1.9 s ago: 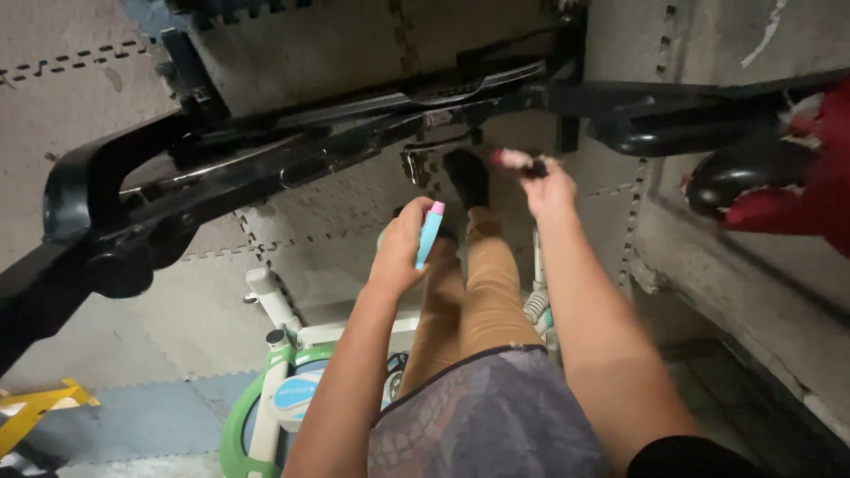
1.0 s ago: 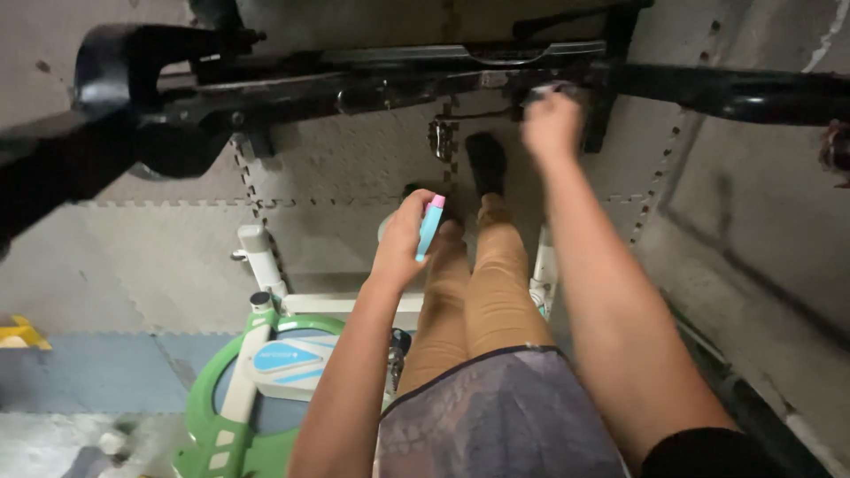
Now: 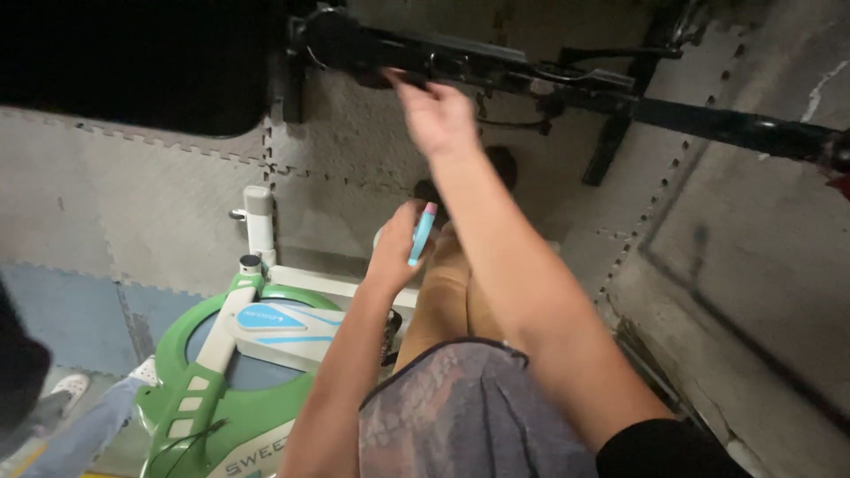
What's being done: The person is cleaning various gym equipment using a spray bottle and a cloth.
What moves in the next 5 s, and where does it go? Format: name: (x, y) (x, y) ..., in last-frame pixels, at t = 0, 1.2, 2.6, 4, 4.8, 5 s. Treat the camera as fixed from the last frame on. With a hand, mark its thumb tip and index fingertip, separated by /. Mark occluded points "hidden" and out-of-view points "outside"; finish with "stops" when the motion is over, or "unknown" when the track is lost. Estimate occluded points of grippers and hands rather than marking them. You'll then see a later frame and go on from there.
light blue spray bottle with pink nozzle: (412, 236) (687, 311) outside (824, 232) (848, 236) outside
round black and beige cleaning cloth: (398, 77) outside outside outside outside outside
left hand: (429, 240)/(424, 205) (718, 323)/(805, 305) outside (794, 240)/outside (817, 247)/outside (840, 260)/outside
right hand: (423, 77)/(399, 58) outside outside outside outside outside

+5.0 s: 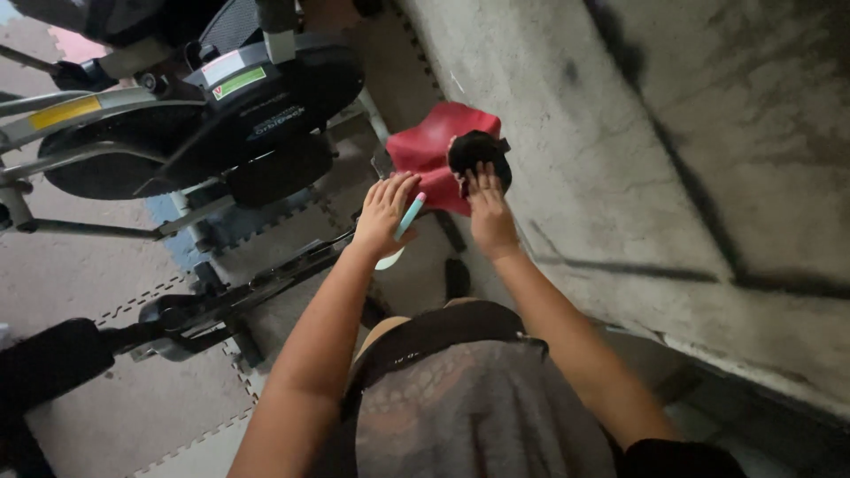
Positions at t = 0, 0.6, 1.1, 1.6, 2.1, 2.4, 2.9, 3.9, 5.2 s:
light blue spray bottle with pink nozzle: (400, 231) (402, 226) (395, 227) (390, 224) (393, 227) (401, 222) (391, 228) (318, 299) (322, 322)
round black and beige cleaning cloth: (479, 161) (468, 142) (423, 140) (433, 86) (457, 132) (458, 113) (493, 154) (460, 184) (392, 207)
left hand: (413, 236)/(415, 178) (412, 235)/(401, 179) (412, 234)/(401, 177) (413, 232)/(400, 176) (414, 236)/(403, 179) (412, 235)/(399, 178) (404, 240)/(391, 175) (334, 295)/(338, 267) (332, 331)/(325, 297)
right hand: (475, 194)/(470, 169) (469, 180)/(454, 156) (425, 168)/(410, 166) (463, 90)/(450, 82) (445, 159)/(438, 133) (467, 120)/(459, 110) (504, 183)/(510, 160) (452, 199)/(461, 174) (402, 224)/(393, 211)

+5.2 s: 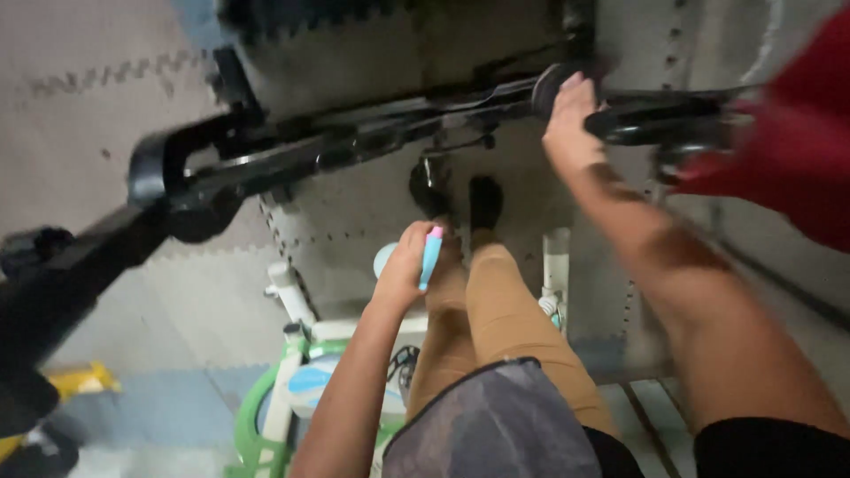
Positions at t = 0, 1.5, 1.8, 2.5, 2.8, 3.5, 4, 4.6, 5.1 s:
light blue spray bottle with pink nozzle: (417, 259) (390, 256) (420, 271) (544, 279) (532, 271) (474, 256) (461, 253) (484, 237) (475, 201)
round black and beige cleaning cloth: (566, 90) (400, 144) (437, 218) (592, 243) (649, 214) (574, 137) (541, 224) (544, 181) (517, 160)
left hand: (426, 275)/(432, 225) (405, 253)/(390, 220) (438, 276)/(428, 235) (546, 304)/(580, 268) (534, 285)/(558, 249) (476, 267)/(506, 239) (462, 265)/(484, 240) (491, 246)/(509, 225) (483, 202)/(497, 181)
right hand: (569, 128)/(563, 98) (405, 152)/(395, 133) (463, 215)/(446, 202) (593, 277)/(595, 258) (672, 198)/(661, 211) (593, 133)/(575, 114) (533, 265)/(516, 245) (549, 186)/(534, 195) (516, 121)/(545, 105)

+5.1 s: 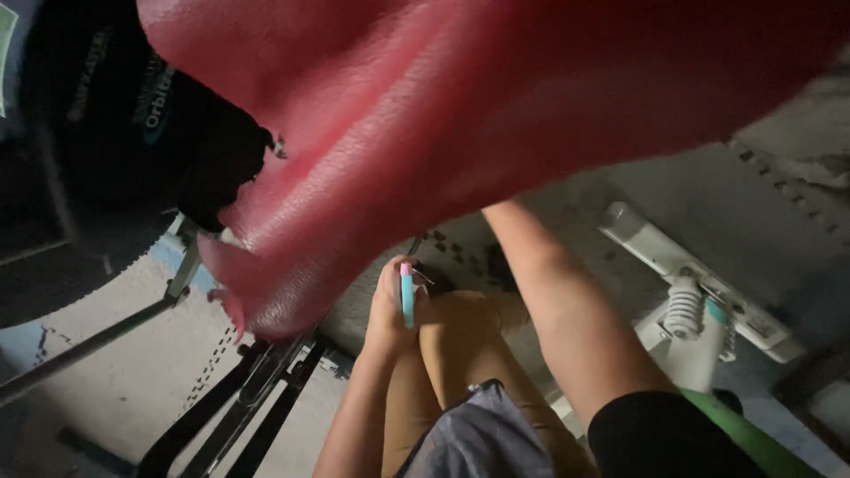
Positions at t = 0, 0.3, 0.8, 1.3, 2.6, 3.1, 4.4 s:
light blue spray bottle with pink nozzle: (405, 295) (401, 315) (375, 380) (331, 441) outside outside hidden
round black and beige cleaning cloth: (441, 210) (414, 214) (369, 222) (336, 254) outside outside (222, 468)
left hand: (417, 288)/(410, 260) (409, 309)/(405, 280) (395, 376)/(379, 342) (348, 433)/(319, 403) outside outside outside
right hand: (422, 174)/(436, 138) (424, 167)/(431, 149) (390, 225)/(378, 213) (349, 267)/(328, 247) outside outside (213, 455)/(191, 467)

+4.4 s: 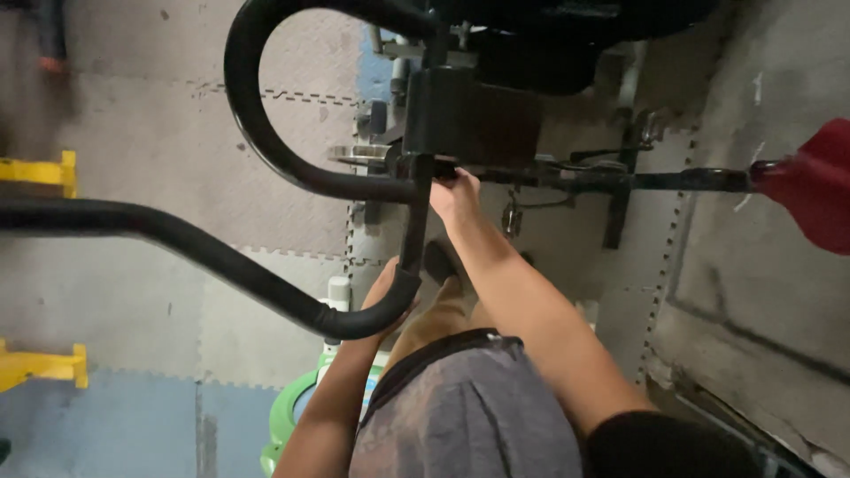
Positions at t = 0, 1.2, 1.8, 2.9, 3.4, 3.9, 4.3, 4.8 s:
light blue spray bottle with pink nozzle: hidden (438, 282) (499, 298) (517, 320) (524, 314) (505, 287) (500, 286) (511, 289)
round black and beige cleaning cloth: (445, 173) (486, 245) (477, 165) (512, 284) (470, 214) (463, 156) (459, 142) (450, 142)
left hand: (414, 293)/(410, 262) (456, 287)/(443, 251) (510, 292)/(486, 274) (523, 311)/(505, 299) (533, 306)/(510, 295) (517, 280)/(489, 272) (510, 277)/(486, 271) (521, 278)/(496, 271)
right hand: (451, 163)/(438, 153) (494, 214)/(479, 218) (519, 171)/(506, 161) (519, 270)/(511, 278) (482, 211)/(470, 212) (485, 163)/(470, 159) (470, 158)/(449, 155) (480, 150)/(453, 152)

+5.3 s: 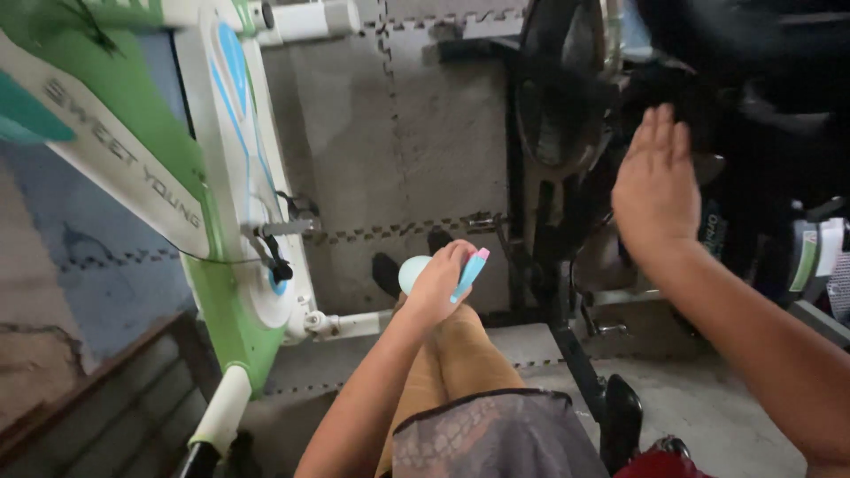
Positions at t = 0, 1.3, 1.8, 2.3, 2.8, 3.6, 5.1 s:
light blue spray bottle with pink nozzle: (445, 275) (491, 313) (534, 366) (575, 384) (575, 354) (550, 319) (599, 459)
round black and beige cleaning cloth: (664, 104) (549, 301) (585, 397) (626, 393) (592, 364) (522, 329) (565, 454)
left hand: (468, 286)/(472, 251) (511, 323)/(528, 296) (533, 380)/(577, 370) (568, 400)/(607, 387) (562, 372)/(598, 366) (532, 330)/(564, 342) (579, 465)/(609, 475)
right hand: (637, 172)/(649, 125) (567, 322)/(560, 311) (585, 408)/(596, 391) (602, 400)/(624, 386) (573, 357)/(587, 357) (522, 349)/(530, 345) outside/(583, 473)

